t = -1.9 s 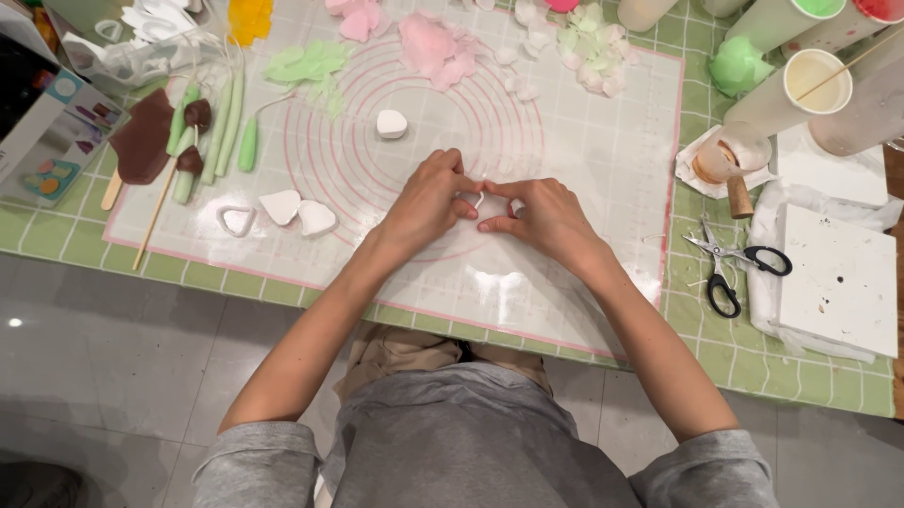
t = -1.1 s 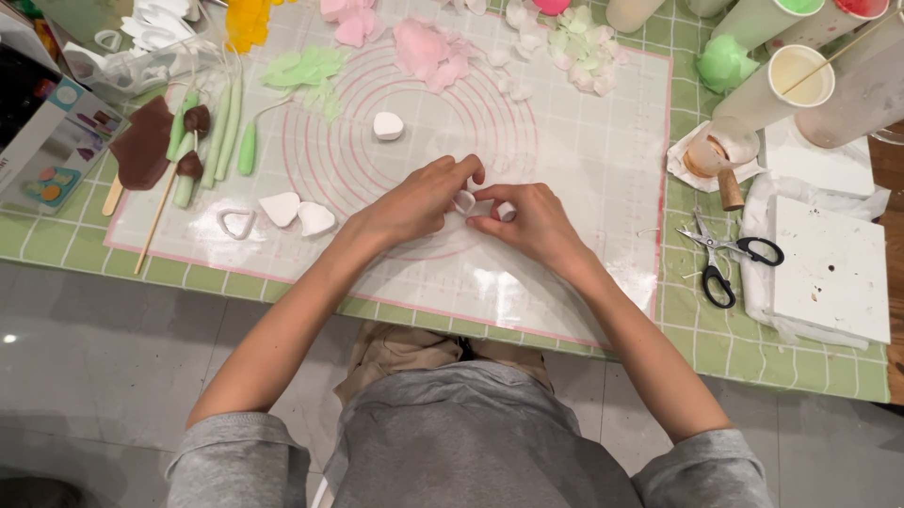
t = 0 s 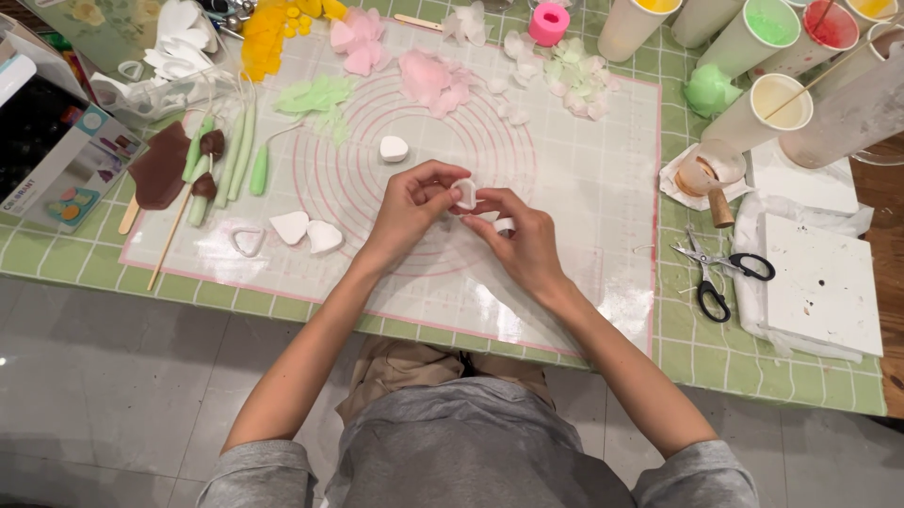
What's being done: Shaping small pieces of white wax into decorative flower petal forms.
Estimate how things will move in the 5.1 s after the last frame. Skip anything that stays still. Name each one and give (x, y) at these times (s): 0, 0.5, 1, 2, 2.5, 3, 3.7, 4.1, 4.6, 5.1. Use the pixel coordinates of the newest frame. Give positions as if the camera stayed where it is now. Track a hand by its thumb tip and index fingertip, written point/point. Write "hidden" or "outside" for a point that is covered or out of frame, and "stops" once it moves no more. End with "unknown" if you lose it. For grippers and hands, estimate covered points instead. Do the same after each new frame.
white petal-shaped outline cutter: (465, 193) (470, 214) (466, 217) (451, 241) (436, 226) (406, 215) (368, 202) stops
white petal mold, bottom half: (501, 224) (510, 229) (520, 234) (499, 238) (501, 229) (503, 224) (489, 221) (485, 230) (485, 230) (479, 221)
thin translucent white wax petal: (465, 193) (470, 214) (466, 217) (458, 242) (458, 226) (453, 215) (485, 220) (483, 228) (484, 229) (479, 220)
left hand: (458, 195)/(468, 180) (473, 214)/(472, 203) (468, 217)/(465, 208) (456, 242)/(445, 233) (434, 223)/(438, 214) (383, 187)/(386, 168) (476, 221)/(470, 220) (475, 225)/(469, 223) (477, 224)/(476, 205) (465, 205)/(463, 189)
right hand: (469, 220)/(477, 193) (485, 225)/(478, 204) (479, 229)/(472, 208) (464, 249)/(461, 243) (468, 233)/(462, 239) (472, 222)/(464, 217) (530, 177)/(471, 201) (520, 184)/(464, 213) (511, 189)/(461, 211) (497, 207)/(470, 203)

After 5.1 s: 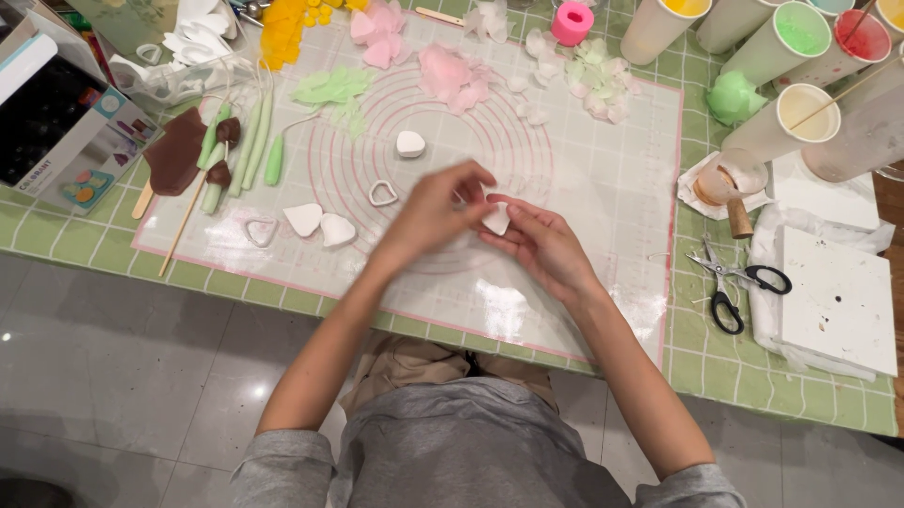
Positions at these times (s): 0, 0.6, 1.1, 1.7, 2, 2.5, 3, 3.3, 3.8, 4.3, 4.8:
white petal mold, top half: (410, 144) (498, 190) (514, 197) (520, 199) (517, 204) (547, 159) (542, 160) (537, 162) (532, 162) (535, 165) (535, 170)
white petal mold, bottom half: (496, 219) (512, 207) (515, 207) (521, 211) (518, 215) (545, 172) (540, 176) (535, 178) (529, 180) stops
left hand: (483, 201)/(482, 185) (500, 207)/(496, 154) (515, 217)/(513, 179) (513, 223)/(511, 189) (513, 225)/(512, 201) (536, 149)/(536, 155) (531, 165)/(531, 156) (529, 165)/(527, 159) (523, 164)/(523, 160) (529, 162)/(524, 163) (530, 170)/(525, 168)
right hand: (515, 206)/(488, 200) (536, 193)/(505, 191) (531, 196)/(508, 186) (523, 217)/(526, 186) (523, 222)/(525, 205) (558, 157)/(556, 159) (553, 160)/(551, 162) (547, 164)/(544, 166) (535, 176)/(533, 169) (540, 175)/(538, 168) (535, 182)/(540, 177)

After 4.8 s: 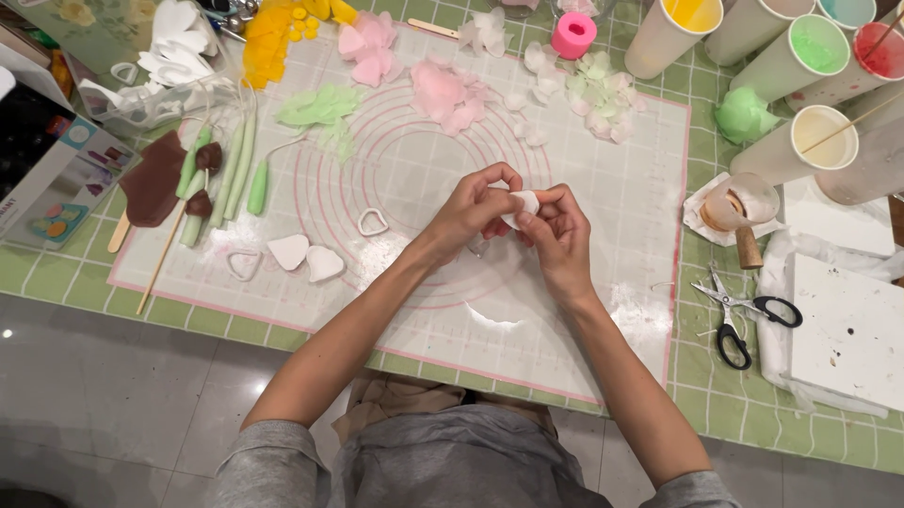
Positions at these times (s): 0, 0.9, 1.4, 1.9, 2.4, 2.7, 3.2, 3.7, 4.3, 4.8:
white petal mold, top half: (521, 206) (530, 199) (537, 196) (516, 177) (442, 170) (406, 167) stops
white petal mold, bottom half: (518, 216) (529, 209) (536, 209) (530, 195) (528, 197) (529, 197) (543, 219) (551, 231) stops
thin translucent white wax petal: hidden hidden hidden hidden (528, 194) (527, 195) (499, 176) (516, 190) stops
left hand: (518, 201)/(514, 198) (516, 198)/(522, 192) (521, 201)/(525, 190) (515, 200)/(517, 167) (458, 167)/(450, 138) (507, 199)/(518, 180) (488, 168)/(478, 174) (504, 185)/(496, 194) (512, 185)/(502, 195) (515, 187)/(504, 197)
right hand: (524, 212)/(529, 205) (535, 201)/(539, 200) (543, 199)/(542, 197) (539, 197)/(521, 173) (538, 203)/(517, 178) (534, 203)/(520, 185) (511, 215)/(519, 190) (521, 204)/(525, 196) (525, 204)/(534, 190) (523, 203)/(525, 196)

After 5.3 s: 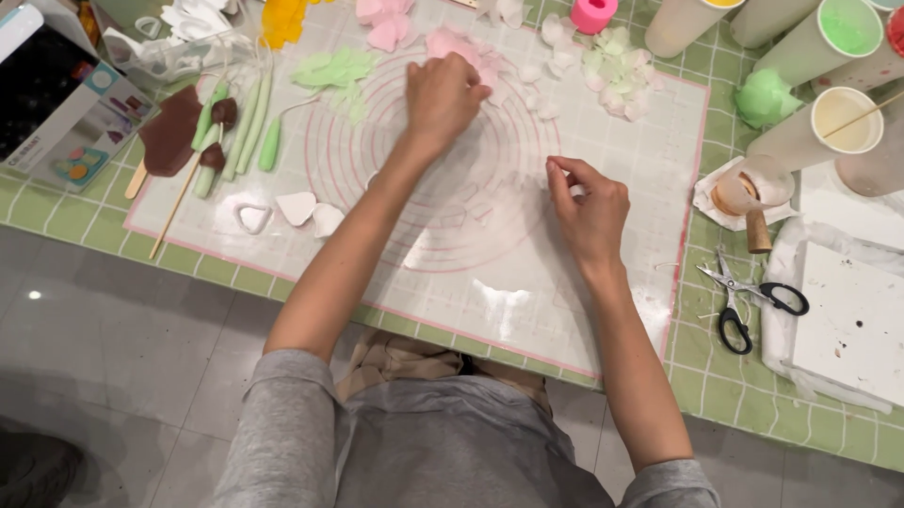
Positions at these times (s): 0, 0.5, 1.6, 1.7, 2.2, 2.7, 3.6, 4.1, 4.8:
white petal-shaped outline cutter: (388, 182) (387, 181) (519, 213) (518, 214) (519, 214) (516, 210) (518, 203) (522, 204) (520, 210)
white petal mold, bottom half: (575, 186) hidden hidden hidden hidden hidden hidden (567, 221) (564, 224)
left hand: (486, 89)/(471, 85) (394, 199)/(388, 169) (503, 221)/(512, 206) (504, 220)/(511, 208) (499, 207)/(507, 209) (492, 210)/(500, 211) (500, 204)/(509, 196) (523, 223)/(523, 196) (518, 229)/(527, 197)
right hand: (553, 166)/(553, 158) (592, 151)/(590, 145) (530, 232)/(527, 203) (528, 232)/(525, 208) (526, 228)/(523, 215) (522, 227)/(520, 210) (526, 223)/(526, 195) (522, 242)/(532, 191) (522, 248)/(527, 192)

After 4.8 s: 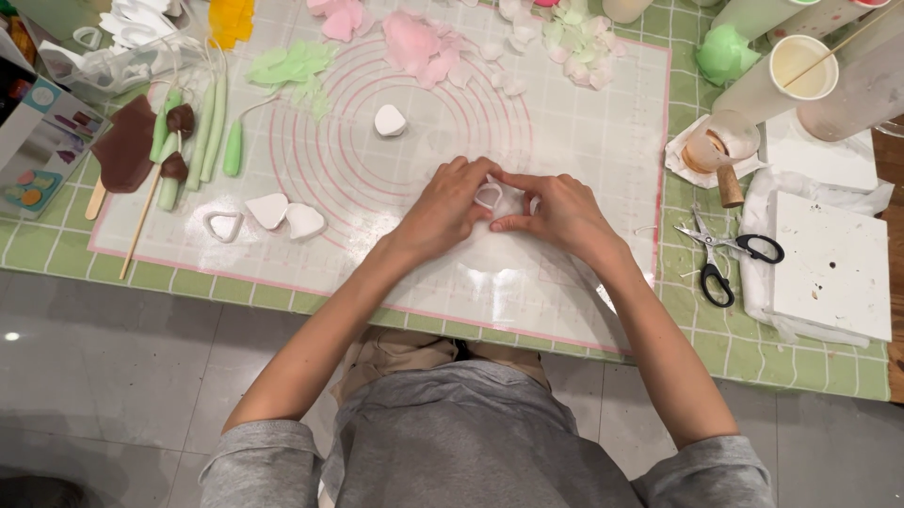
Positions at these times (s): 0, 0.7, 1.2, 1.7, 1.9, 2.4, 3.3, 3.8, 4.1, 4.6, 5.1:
white petal-shaped outline cutter: (487, 195) (488, 199) (486, 185) (490, 176) (489, 176) (489, 195) (481, 206) (483, 201) (484, 205) (475, 194) (452, 188)
white petal mold, bottom half: (534, 205) (521, 205) (536, 200) (547, 196) (549, 197) (553, 217) (546, 217) (544, 216) (543, 216) (540, 204) (528, 193)
thin translucent white wax petal: (487, 196) (488, 199) (486, 185) (490, 175) (489, 175) (489, 195) (481, 206) (483, 200) (484, 204) (481, 193) (476, 186)
left hand: (489, 215)/(493, 182) (477, 203)/(492, 173) (483, 198)/(493, 180) (487, 190)/(490, 167) (492, 185)/(496, 181) (493, 194)/(500, 196) (492, 204)/(495, 210) (494, 198)/(500, 207) (494, 208)/(494, 216) (485, 196)/(480, 190) (447, 183)/(464, 165)
right hand: (495, 234)/(494, 177) (492, 211)/(496, 208) (498, 206)/(500, 193) (506, 189)/(498, 166) (508, 188)/(500, 168) (507, 203)/(500, 183) (497, 215)/(491, 194) (503, 205)/(499, 187) (500, 212)/(496, 195) (500, 198)/(490, 192) (495, 185)/(486, 196)

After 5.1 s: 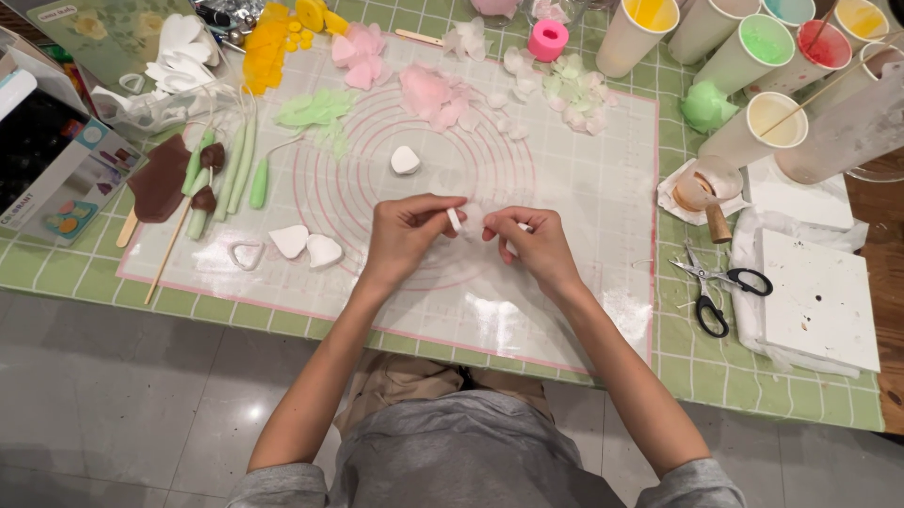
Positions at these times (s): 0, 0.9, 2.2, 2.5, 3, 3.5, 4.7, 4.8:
white petal-shaped outline cutter: (453, 220) (365, 209) stops
white petal mold, top half: (405, 161) (405, 161) (405, 161) (405, 161) (400, 155) (486, 218) (508, 218) (507, 217)
white petal mold, bottom half: (523, 227) (509, 244) (486, 231) (479, 230) (491, 220) (495, 231) (508, 236) (507, 235)
left hand: (448, 216)/(464, 201) (461, 210)/(459, 214) (481, 226)/(476, 199) (477, 223)/(470, 217) (408, 170)/(396, 138) (478, 238)/(498, 203) (501, 233)/(497, 216) (502, 231)/(498, 213)
right hand: (492, 219)/(484, 230) (486, 219)/(477, 227) (502, 227)/(474, 209) (491, 225)/(471, 208) (508, 213)/(485, 206) (520, 205)/(503, 220) (513, 227)/(508, 206) (513, 225)/(507, 205)

